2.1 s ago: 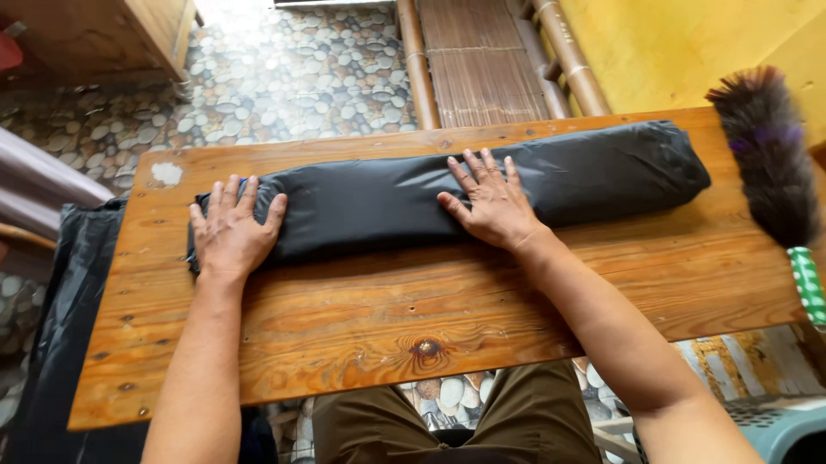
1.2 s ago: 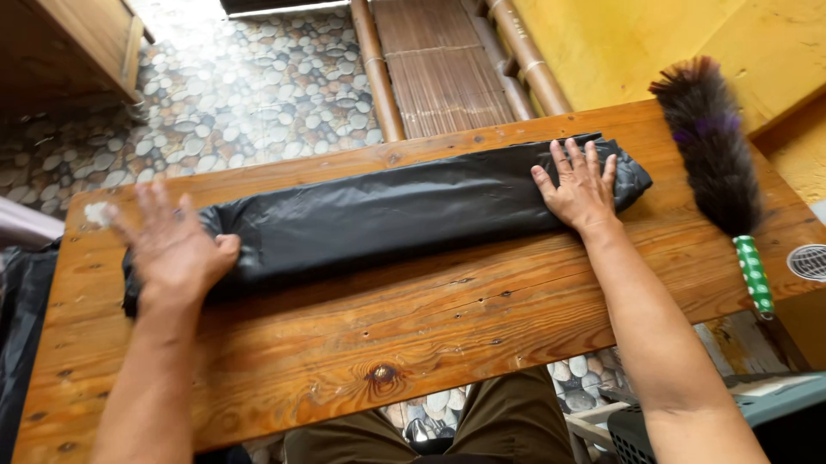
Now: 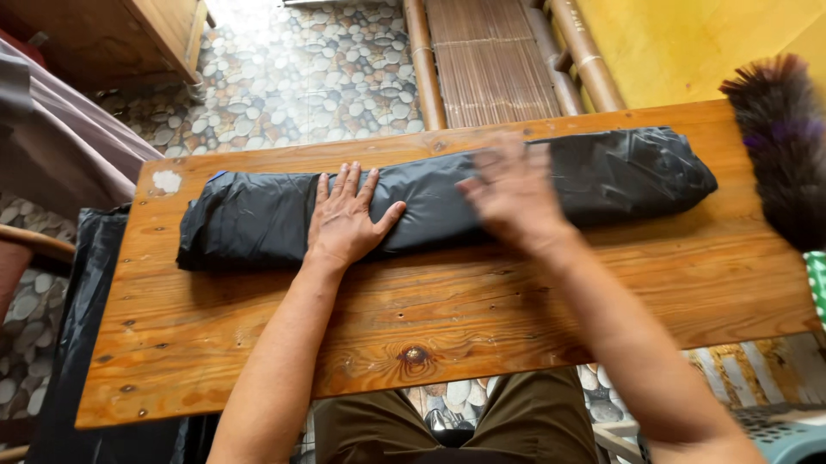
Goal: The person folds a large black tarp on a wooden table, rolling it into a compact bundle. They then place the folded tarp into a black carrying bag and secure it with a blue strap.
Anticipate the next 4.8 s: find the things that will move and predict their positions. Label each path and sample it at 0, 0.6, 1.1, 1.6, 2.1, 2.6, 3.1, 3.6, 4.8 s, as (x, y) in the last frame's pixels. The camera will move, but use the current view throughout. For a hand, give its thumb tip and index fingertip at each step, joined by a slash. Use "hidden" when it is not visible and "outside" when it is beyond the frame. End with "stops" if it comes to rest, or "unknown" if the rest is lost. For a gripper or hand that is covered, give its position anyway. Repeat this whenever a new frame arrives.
black folded tarp: (439, 200) (439, 200) (439, 200) (439, 200) (439, 200) (439, 200) (436, 198) (444, 198) (464, 197)
left hand: (405, 206)/(376, 172) (406, 206)/(377, 174) (329, 206)/(299, 172) (287, 206)/(262, 181) (287, 205)/(262, 179) (263, 201)/(260, 177) (214, 216)/(180, 225) (217, 217)/(202, 229) (277, 239)/(241, 204)
right hand: (469, 185)/(478, 148) (563, 173)/(584, 145) (588, 167)/(611, 140) (588, 167)/(613, 143) (440, 184)/(446, 148) (275, 226)/(272, 194) (274, 226)/(271, 194) (274, 225)/(272, 193) (279, 223)/(279, 192)

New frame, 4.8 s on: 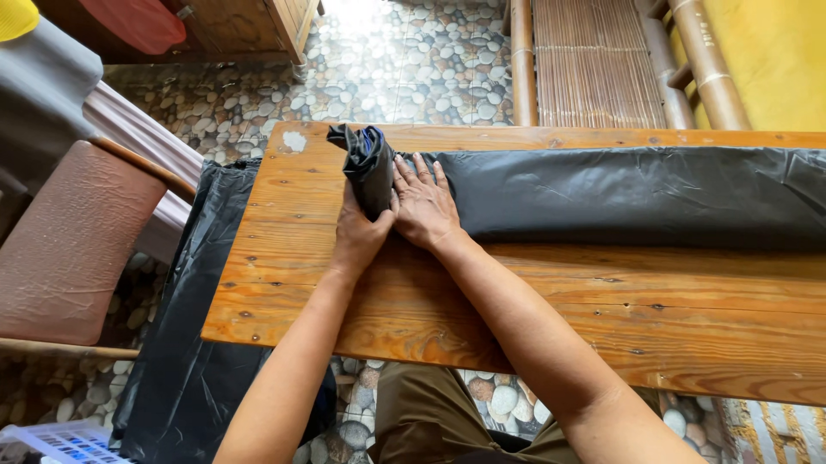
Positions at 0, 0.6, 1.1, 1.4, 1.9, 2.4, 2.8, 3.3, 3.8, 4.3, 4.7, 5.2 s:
black folded tarp: (574, 196) (586, 194) (598, 193) (609, 198) (616, 198) (617, 196) (624, 199) (621, 199) (625, 202) (623, 201) (639, 199) (641, 201)
left hand: (389, 207)/(362, 170) (404, 193)/(386, 148) (414, 215)/(430, 157) (416, 217)/(438, 168) (412, 233)/(405, 166) (411, 213)/(406, 174) (454, 177)/(445, 153) (454, 188)/(448, 156) (450, 193)/(451, 156) (437, 181)/(405, 154) (439, 184)/(415, 187) (468, 191)/(420, 187)
right hand: (389, 194)/(392, 165) (401, 197)/(393, 163) (460, 135)/(448, 126) (443, 139)/(445, 110) (432, 177)/(439, 151) (438, 182)/(441, 155) (469, 169)/(465, 145) (441, 155)/(445, 134) (414, 169)/(433, 147) (444, 157)/(446, 142) (462, 155)/(453, 140) (492, 143)/(467, 131)

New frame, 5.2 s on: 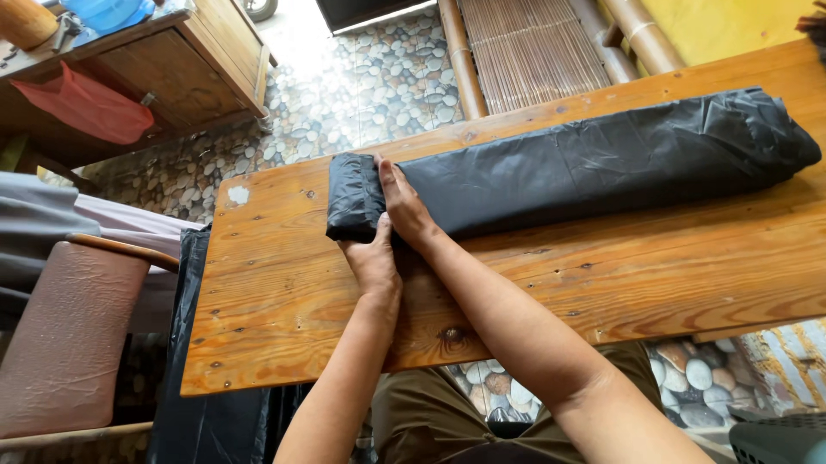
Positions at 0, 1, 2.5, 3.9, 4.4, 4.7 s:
black folded tarp: (555, 171) (584, 166) (593, 185) (583, 176) stops
left hand: (389, 205)/(349, 212) (422, 216)/(377, 185) (463, 183)/(456, 155) (470, 194)/(458, 168) (431, 189)/(396, 179) (435, 190)/(400, 165)
right hand: (385, 159)/(371, 152) (420, 219)/(408, 198) (469, 184)/(465, 146) (480, 201)/(473, 170) (482, 206)/(472, 180) (482, 207)/(471, 180)

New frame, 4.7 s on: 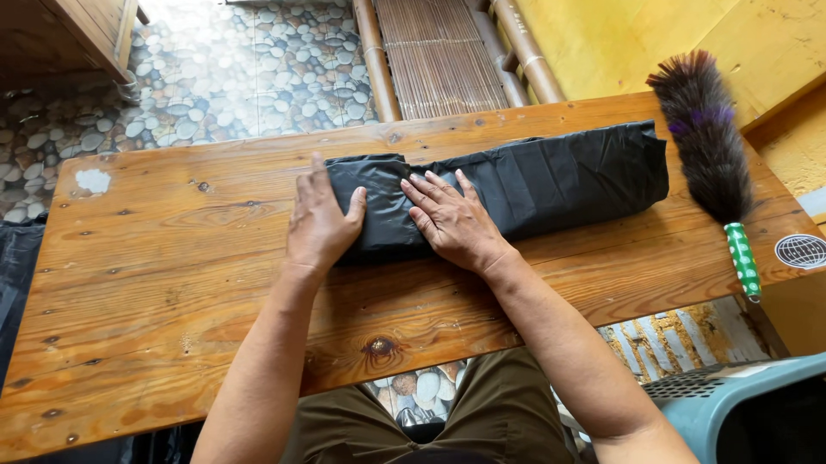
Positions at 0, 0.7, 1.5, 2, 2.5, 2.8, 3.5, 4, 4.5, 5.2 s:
black folded tarp: (506, 188) (499, 192) (511, 185) (481, 201) (486, 197) (483, 198) (479, 192) (492, 188) (491, 190) (483, 180)
left hand: (362, 191)/(322, 160) (369, 202)/(374, 176) (387, 214)/(408, 178) (401, 215)/(418, 191) (406, 218)/(417, 193) (417, 219)/(417, 195) (416, 210)/(417, 191) (417, 214)/(418, 192) (422, 220)/(416, 197) (429, 219)/(439, 176)
right hand: (411, 213)/(400, 184) (396, 221)/(394, 189) (439, 203)/(445, 174) (498, 196)/(508, 169) (545, 167)/(539, 150) (531, 174)/(534, 155) (482, 205)/(493, 169) (428, 266)/(430, 223) (549, 211)/(578, 186) (614, 172)/(612, 181)

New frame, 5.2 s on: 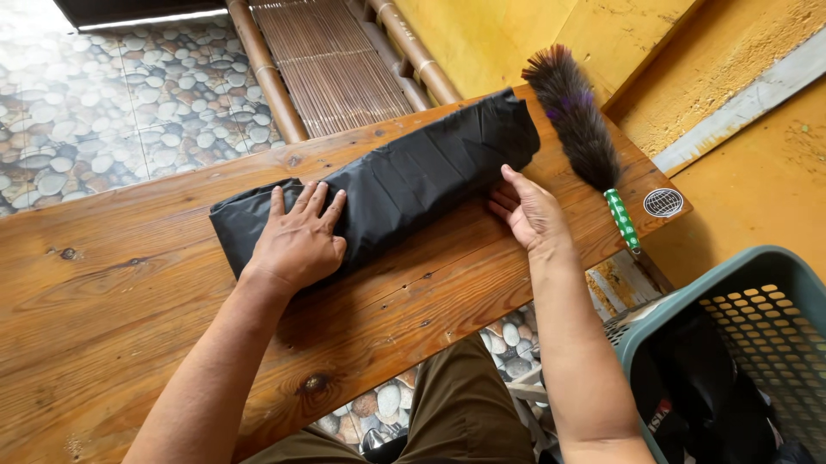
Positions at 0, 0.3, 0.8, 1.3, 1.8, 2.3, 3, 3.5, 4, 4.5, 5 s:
black folded tarp: (387, 191) (382, 196) (382, 207) (385, 209) (397, 213) (401, 209) (403, 208) (405, 204) (392, 207) (404, 205) (411, 200)
left hand: (339, 240)/(342, 194) (341, 240)/(345, 198) (342, 240)/(345, 210) (343, 232)/(366, 194) (393, 216)/(375, 207) (402, 217)/(403, 186) (399, 224)/(403, 189) (401, 221)/(404, 187) (397, 223)/(402, 189) (401, 222)/(405, 187) (410, 228)/(406, 185)
right hand: (503, 164)/(505, 171) (443, 174)/(453, 140) (408, 180)/(408, 150) (451, 155)/(449, 136) (461, 166)/(460, 144) (466, 164)/(464, 143) (434, 180)/(431, 153) (487, 153)/(489, 131) (396, 199)/(399, 171) (496, 168)/(500, 146) (563, 174)/(581, 182)

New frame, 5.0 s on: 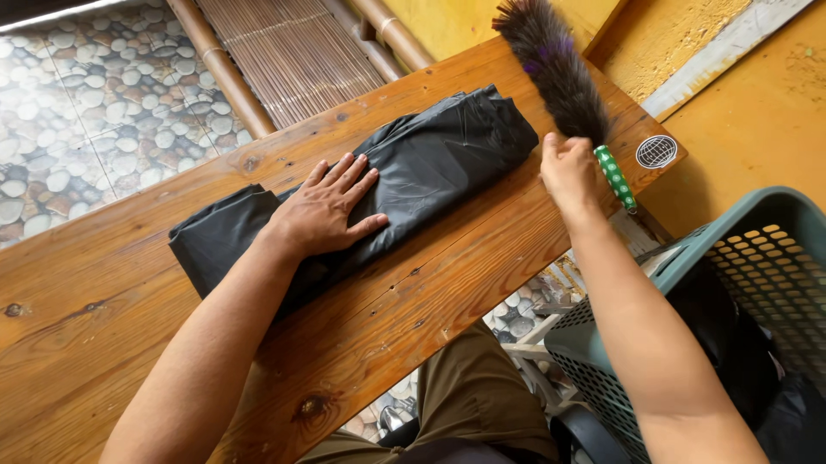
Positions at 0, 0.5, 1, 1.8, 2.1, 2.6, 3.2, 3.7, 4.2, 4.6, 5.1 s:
black folded tarp: (385, 189) (381, 185) (383, 186) (375, 197) (364, 204) (343, 215) (334, 210) (333, 210) (343, 206) (340, 207) (323, 214)
left hand: (388, 222)/(378, 173) (389, 220)/(378, 172) (388, 219)/(378, 172) (388, 220)/(378, 172) (389, 221)/(378, 172) (388, 222)/(377, 172) (376, 230)/(411, 184) (377, 230)/(407, 187) (380, 233)/(383, 202) (380, 232)/(387, 197) (378, 232)/(407, 187)
right hand: (546, 136)/(567, 141) (483, 142)/(496, 152) (471, 144)/(493, 144) (479, 147)/(485, 117) (466, 178)/(453, 127) (422, 198)/(421, 156) (440, 178)/(425, 151) (449, 170)/(472, 114) (451, 161)/(473, 144) (442, 156)/(467, 130) (419, 162)/(434, 124)

